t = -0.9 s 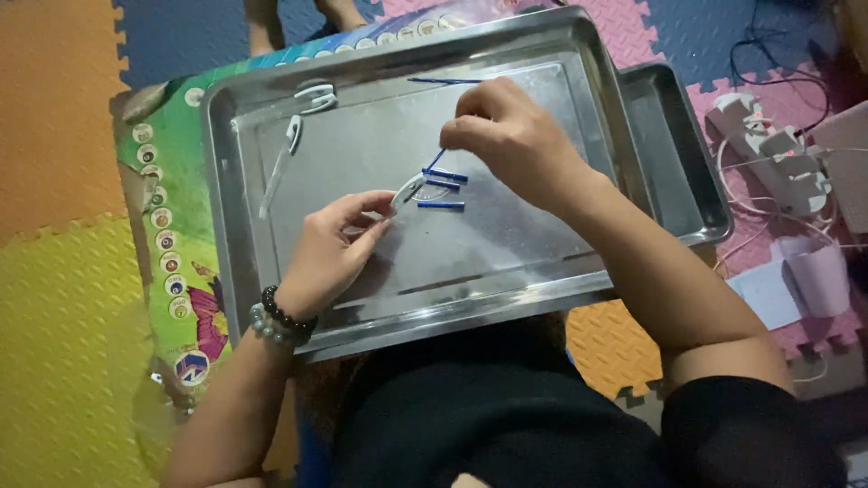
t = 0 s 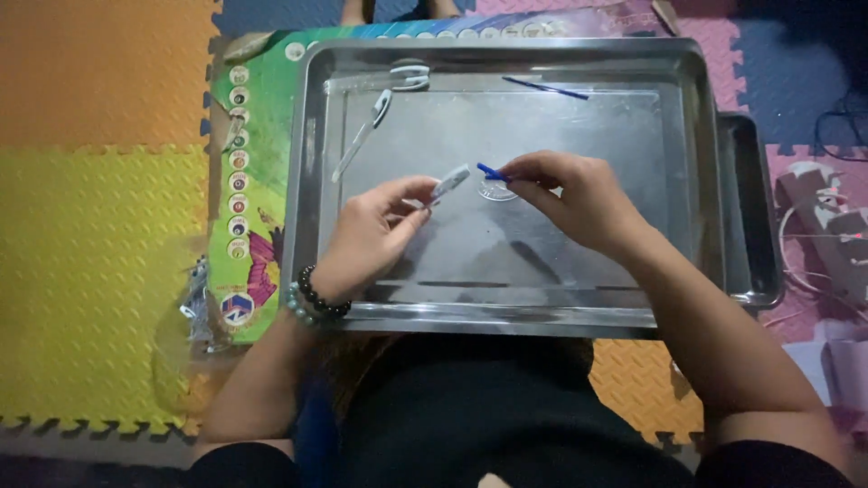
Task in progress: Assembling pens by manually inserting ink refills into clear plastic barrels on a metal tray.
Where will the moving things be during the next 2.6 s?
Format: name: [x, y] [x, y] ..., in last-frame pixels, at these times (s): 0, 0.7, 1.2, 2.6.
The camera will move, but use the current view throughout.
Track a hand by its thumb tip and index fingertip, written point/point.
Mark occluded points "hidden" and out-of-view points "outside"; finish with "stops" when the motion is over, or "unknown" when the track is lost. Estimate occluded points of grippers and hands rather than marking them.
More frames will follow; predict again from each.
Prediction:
clear pen barrel with white clip: [442, 187] [460, 198] [471, 203] [404, 111]
left hand: [428, 213]/[436, 180] [436, 219]/[452, 195] [448, 223]/[466, 198] [391, 130]/[382, 77]
right hand: [514, 184]/[507, 169] [522, 174]/[510, 166] [507, 189]/[497, 173] [670, 168]/[674, 124]

